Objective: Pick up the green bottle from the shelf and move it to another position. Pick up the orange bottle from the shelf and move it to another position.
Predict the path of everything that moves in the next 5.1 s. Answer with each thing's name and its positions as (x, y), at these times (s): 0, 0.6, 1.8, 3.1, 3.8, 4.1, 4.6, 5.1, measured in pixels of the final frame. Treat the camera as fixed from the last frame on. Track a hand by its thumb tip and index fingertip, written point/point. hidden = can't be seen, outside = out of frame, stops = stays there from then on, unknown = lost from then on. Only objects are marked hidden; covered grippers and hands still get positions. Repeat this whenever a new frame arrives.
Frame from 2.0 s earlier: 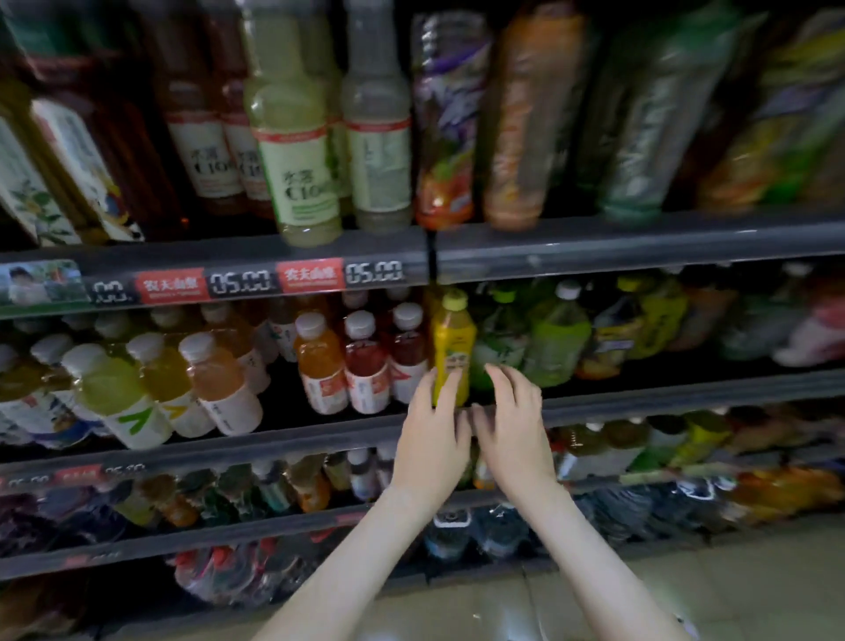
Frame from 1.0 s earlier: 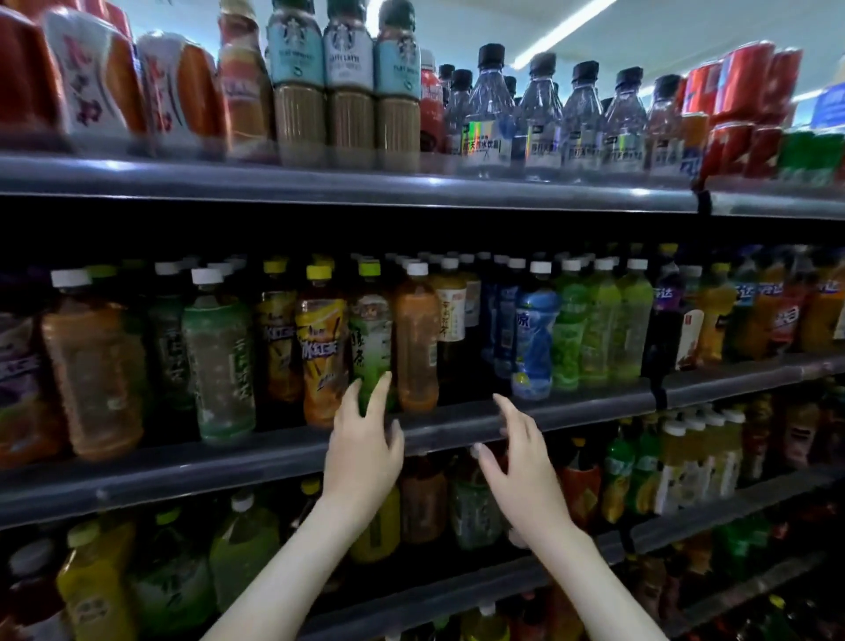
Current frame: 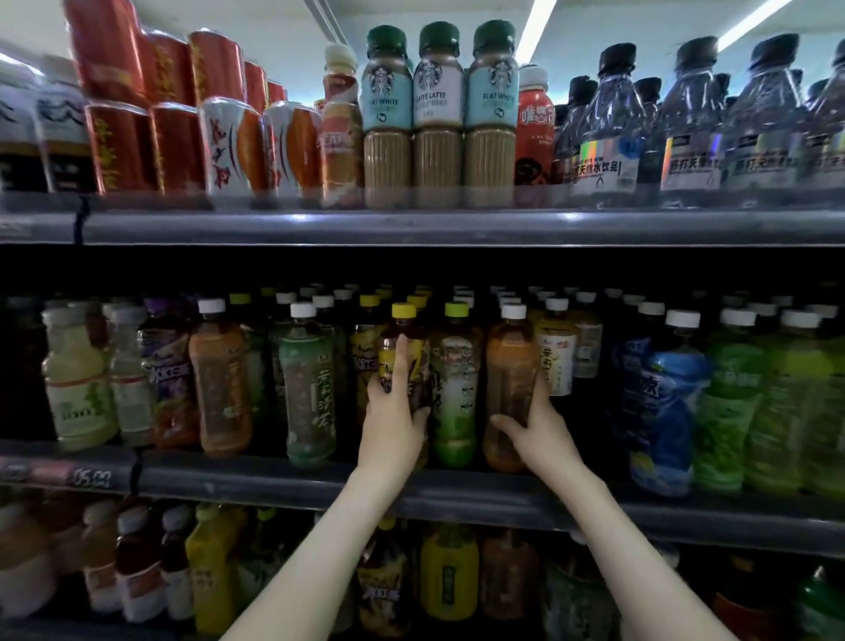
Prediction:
green tea bottle with lime cap: (456, 386) (456, 386) (453, 397) (304, 379) (240, 387) stops
orange tea bottle with white cap: (220, 379) (220, 379) (220, 379) (119, 363) (269, 370) (458, 388) (496, 394) (490, 384)
orange tea bottle with white cap: (511, 386) (514, 366) (513, 376) stops
left hand: (425, 399)/(395, 333) (426, 404)/(398, 344) (267, 437)/(253, 380) (100, 368)/outside (228, 380)/(163, 303) (430, 400)/(382, 308) (417, 397)/(375, 338) (430, 415)/(391, 343)
right hand: (490, 411)/(531, 361) (469, 397)/(489, 330) (418, 424)/(414, 377) (204, 384)/(188, 330) (205, 408)/(230, 330) (368, 427)/(395, 366) (438, 418)/(489, 377) (435, 437)/(472, 370)

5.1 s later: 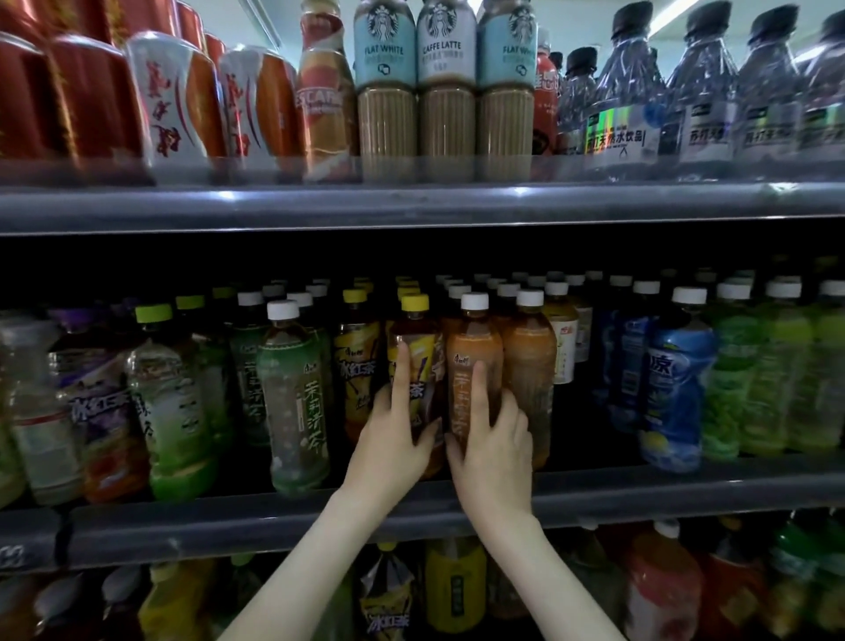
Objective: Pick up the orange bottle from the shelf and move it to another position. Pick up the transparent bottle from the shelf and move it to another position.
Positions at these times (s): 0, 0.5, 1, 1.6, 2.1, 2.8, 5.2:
left hand: (441, 420)/(396, 343) (433, 476)/(410, 401) outside outside outside outside unknown
right hand: (445, 444)/(486, 365) (451, 480)/(474, 419) outside outside outside outside unknown

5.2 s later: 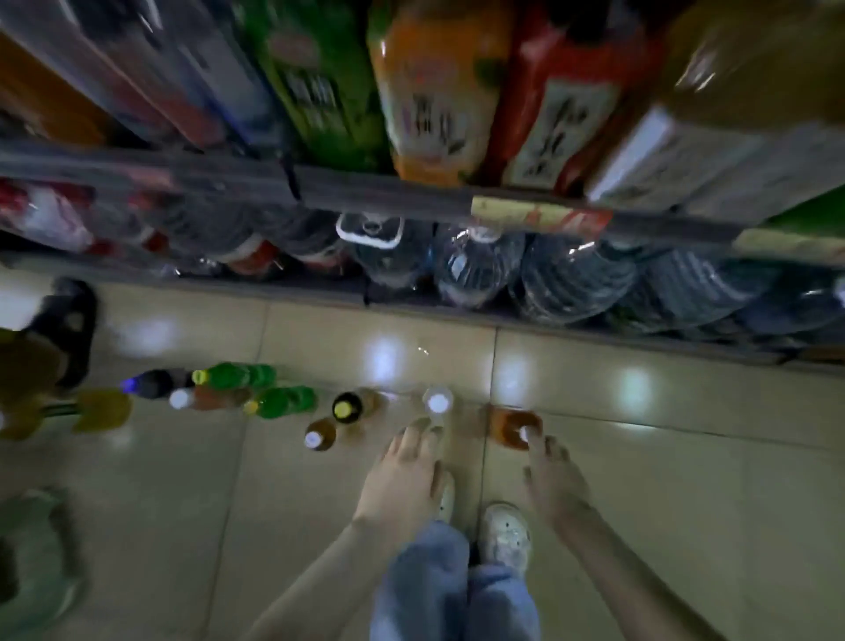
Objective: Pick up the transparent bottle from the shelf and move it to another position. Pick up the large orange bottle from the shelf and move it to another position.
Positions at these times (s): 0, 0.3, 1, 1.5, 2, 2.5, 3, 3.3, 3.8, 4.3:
large orange tea bottle: (515, 428) (512, 427) (684, 565) hidden hidden hidden hidden hidden hidden hidden

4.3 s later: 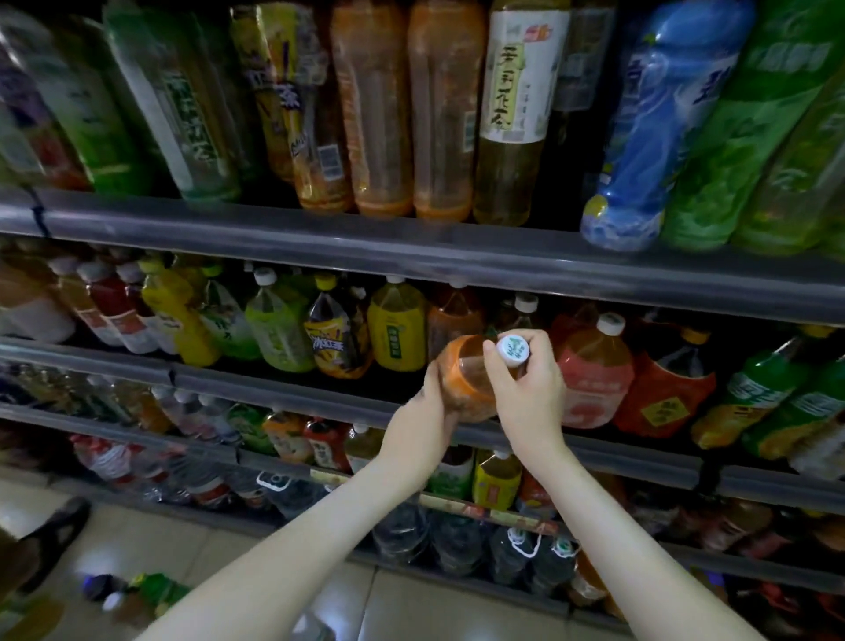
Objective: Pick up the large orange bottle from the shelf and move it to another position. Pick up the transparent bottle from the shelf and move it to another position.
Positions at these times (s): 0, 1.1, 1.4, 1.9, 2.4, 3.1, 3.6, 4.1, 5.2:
large orange tea bottle: (475, 375) (446, 362) (446, 362) (446, 362) (446, 362) (446, 362) (446, 362) (446, 362) hidden
cloudy clear bottle with white and teal label: (312, 628) (312, 628) (312, 628) (299, 637) (295, 566) (427, 516) (229, 416) (37, 358) (25, 313)
left hand: (455, 401)/(430, 351) (231, 574)/(247, 551) (230, 635)/(242, 618) outside/(253, 638) (272, 596)/(282, 545) (404, 587)/(426, 487) (159, 433)/(188, 397) outside/(13, 352) outside
right hand: (487, 347)/(499, 346) (305, 563)/(310, 530) (296, 639)/(295, 604) (290, 637)/(293, 621) (242, 552)/(262, 530) (372, 507)/(431, 461) (155, 399)/(213, 353) outside/(14, 307) outside/(27, 279)

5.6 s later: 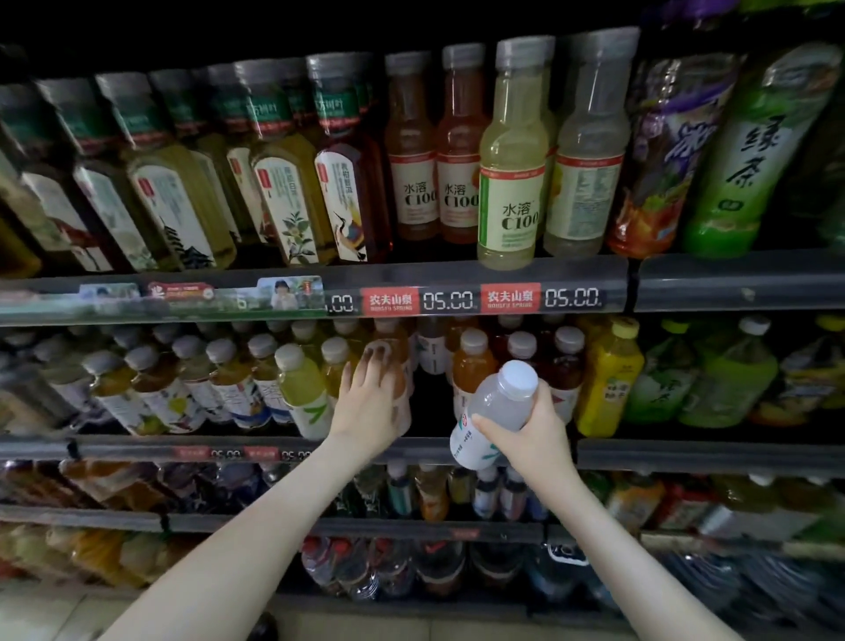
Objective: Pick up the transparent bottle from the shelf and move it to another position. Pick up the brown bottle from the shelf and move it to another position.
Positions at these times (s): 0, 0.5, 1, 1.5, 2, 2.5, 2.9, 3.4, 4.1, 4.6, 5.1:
cloudy clear bottle with white and teal label: (494, 415) (426, 394) (423, 381) (419, 382) (431, 365) hidden hidden hidden hidden hidden hidden
left hand: (397, 403)/(390, 350) (395, 418)/(399, 356) (382, 422)/(386, 361) (386, 405)/(385, 353) (420, 492)/(424, 432) outside outside outside outside outside outside
right hand: (471, 418)/(509, 379) (402, 405)/(433, 369) (438, 416)/(429, 348) (438, 394)/(430, 337) (471, 471)/(454, 422) outside outside outside outside outside outside

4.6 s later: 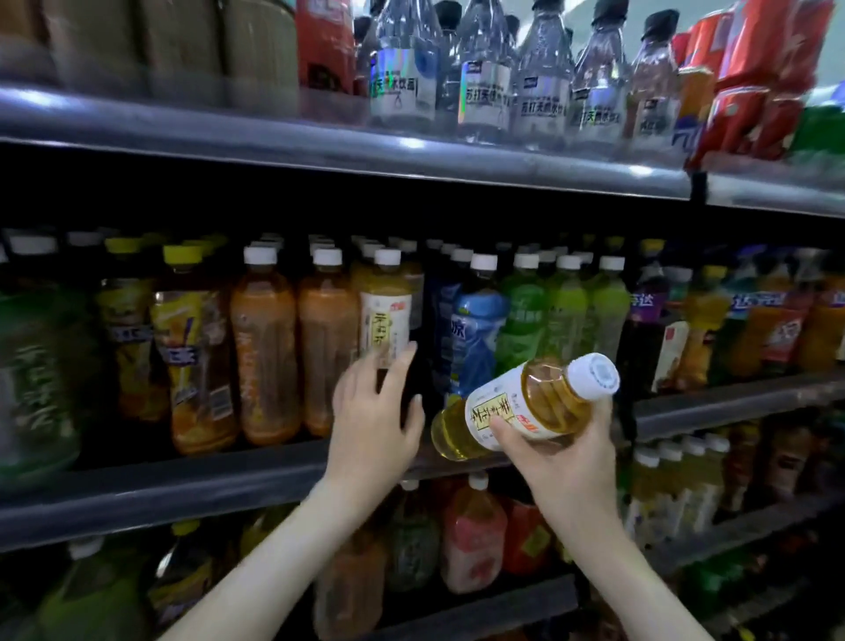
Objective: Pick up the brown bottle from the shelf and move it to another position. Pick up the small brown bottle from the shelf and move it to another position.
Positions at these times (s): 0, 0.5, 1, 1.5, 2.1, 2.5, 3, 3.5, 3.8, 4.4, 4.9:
jasmine tea bottle with white label: (385, 333) (385, 333) (385, 333) (385, 333) (380, 336) (363, 337) (383, 341) (412, 340) stops
jasmine tea bottle with white label: (522, 407) (446, 345) (426, 346) (419, 344) (425, 344) (425, 343) (432, 340) (453, 344) stops
left hand: (412, 398)/(405, 345) (384, 361)/(391, 298) (397, 342)/(391, 282) (388, 348)/(381, 287) (400, 328)/(398, 272) (382, 331)/(381, 259) (397, 330)/(400, 264) (220, 338)/(159, 271) (256, 371)/(147, 290) (227, 459)/(182, 390) outside
right hand: (492, 429)/(549, 379) (439, 357)/(486, 299) (406, 342)/(457, 287) (396, 336)/(437, 279) (412, 389)/(410, 273) (409, 377)/(409, 267) (415, 356)/(415, 265) (298, 365)/(309, 281) (291, 359)/(291, 285) (268, 460)/(277, 387) outside

